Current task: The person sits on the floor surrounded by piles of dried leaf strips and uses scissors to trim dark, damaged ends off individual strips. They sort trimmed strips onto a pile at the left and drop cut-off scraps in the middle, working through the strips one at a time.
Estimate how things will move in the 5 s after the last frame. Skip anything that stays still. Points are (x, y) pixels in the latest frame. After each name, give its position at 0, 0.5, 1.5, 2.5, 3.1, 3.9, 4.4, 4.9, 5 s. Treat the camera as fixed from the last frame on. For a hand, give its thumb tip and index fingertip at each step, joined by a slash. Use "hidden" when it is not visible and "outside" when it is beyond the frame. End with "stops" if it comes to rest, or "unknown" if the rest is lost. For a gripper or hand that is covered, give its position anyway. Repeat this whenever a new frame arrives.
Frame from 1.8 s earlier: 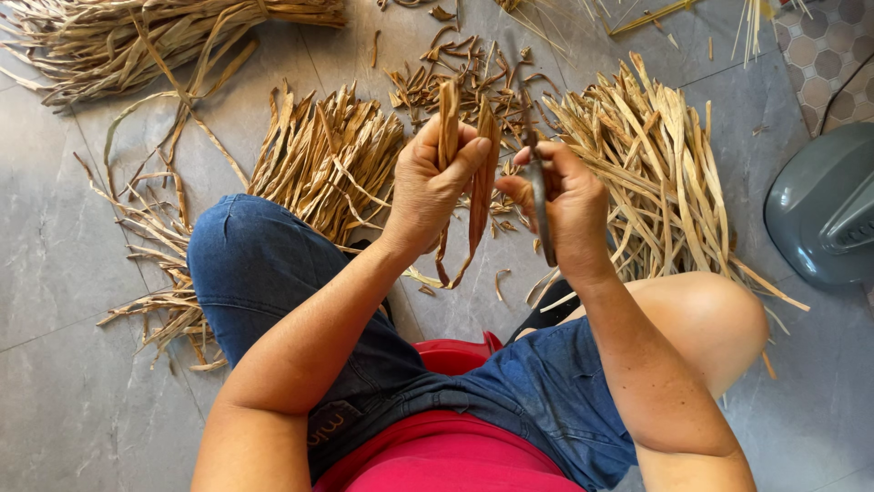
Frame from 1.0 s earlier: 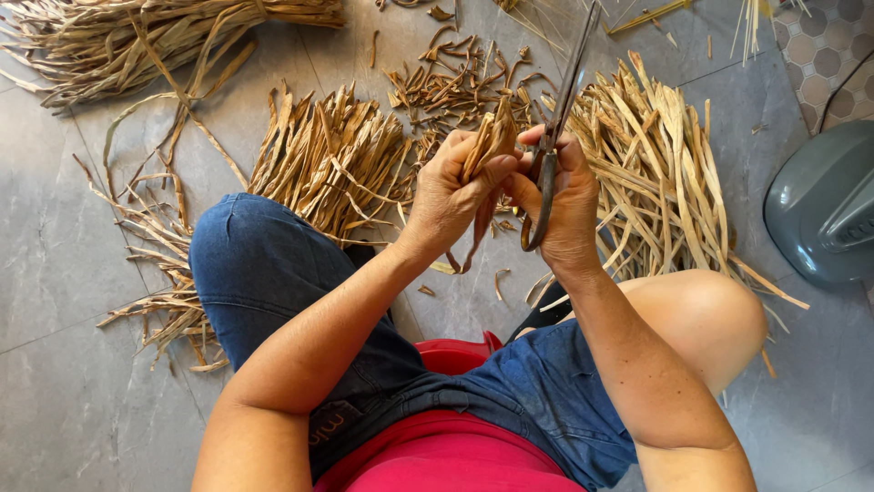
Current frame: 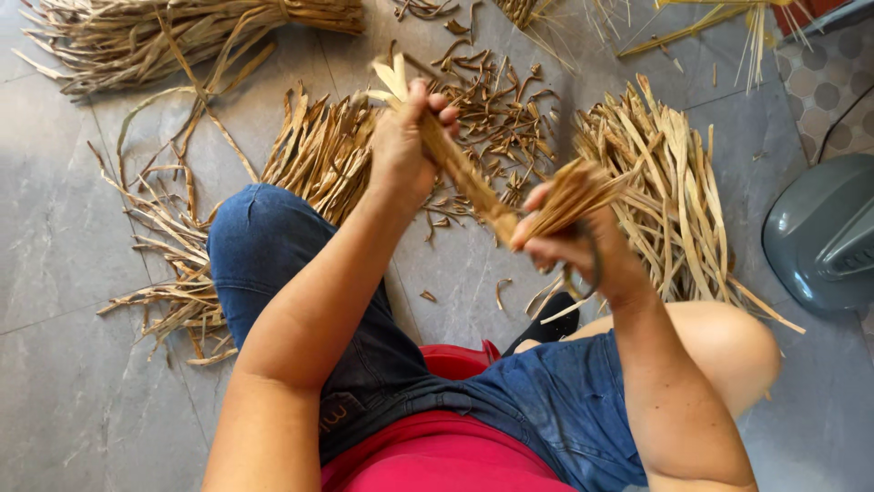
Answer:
metal scissors: (579, 225) (506, 308) (572, 182) (586, 178) (551, 193) (491, 201) (850, 178) hidden hidden
small bunch of dried leaf strips: (485, 198) (399, 205) (477, 115) (486, 167) (420, 120) (487, 118) (685, 107) (762, 361) (754, 359)
left hand: (415, 78)/(426, 92) (360, 56)/(387, 50) (467, 160)/(480, 163) (463, 205)/(471, 202) (420, 178)/(436, 190) (512, 154)/(502, 172) (491, 110)/(491, 76) (446, 78)/(452, 66) (374, 52)/(378, 53)
right hand: (528, 246)/(531, 205) (490, 332)/(484, 307) (548, 226)/(566, 169) (577, 213)/(564, 180) (570, 209)/(520, 197) (450, 237)/(473, 187) outside/(864, 135) (731, 289)/(724, 285) (690, 325)/(682, 326)

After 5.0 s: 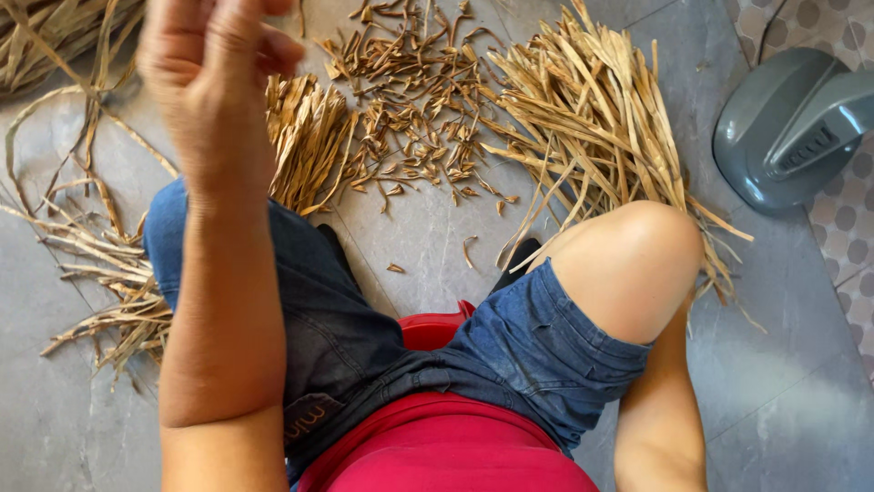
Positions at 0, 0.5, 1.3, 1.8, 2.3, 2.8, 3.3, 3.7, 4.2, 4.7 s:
metal scissors: hidden hidden (530, 139) (463, 158) (474, 162) (460, 168) (468, 166) (456, 165) stops
long dried leaf strip: hidden hidden (241, 187) (245, 49) (392, 127) (427, 115) (437, 126) (434, 123) (441, 127) (445, 132)
left hand: (240, 1)/(248, 2) (203, 122)/(200, 114) (250, 182)/(236, 179) (244, 99)/(251, 88) (365, 149)/(381, 130) (417, 131)/(424, 116) (438, 143)/(429, 120) (435, 135)/(412, 128) (439, 146)/(427, 128) (445, 155)/(434, 133)
right hand: (653, 249)/(646, 251) (679, 335)/(673, 342) (515, 177)/(523, 133) (453, 191)/(453, 155) (445, 205)/(461, 153) (420, 212)/(456, 147) (434, 209)/(448, 161) (415, 209)/(453, 155) (414, 202)/(454, 146) (431, 192)/(456, 157)

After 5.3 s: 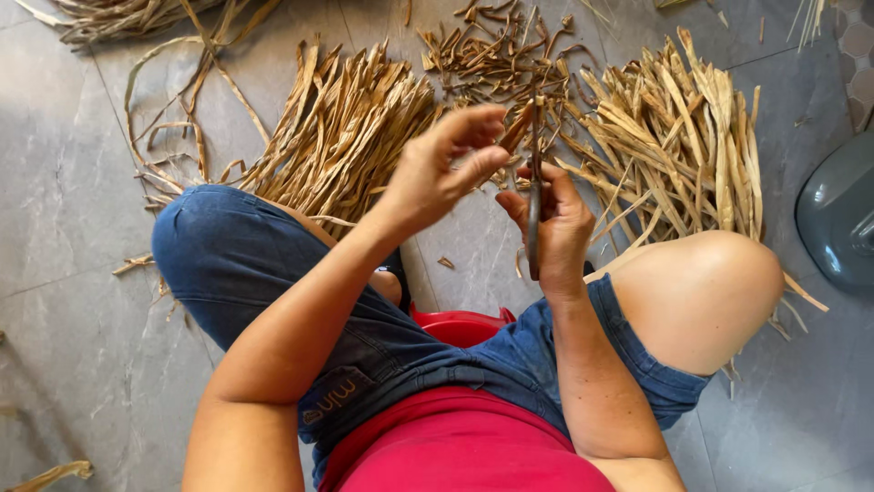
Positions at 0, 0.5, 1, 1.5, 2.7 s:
metal scissors: (534, 171) (525, 169) (554, 154) (534, 166) (481, 157)
long dried leaf strip: (515, 134) (507, 149) (320, 130) (171, 114) hidden
left hand: (495, 149)/(496, 116) (505, 177)/(509, 159) (302, 35)/(309, 27) (249, 18)/(254, 30) (328, 124)/(317, 121)
right hand: (501, 194)/(523, 172) (486, 199)/(518, 164) (524, 182)/(545, 149) (515, 189)/(537, 155) (466, 193)/(486, 154)

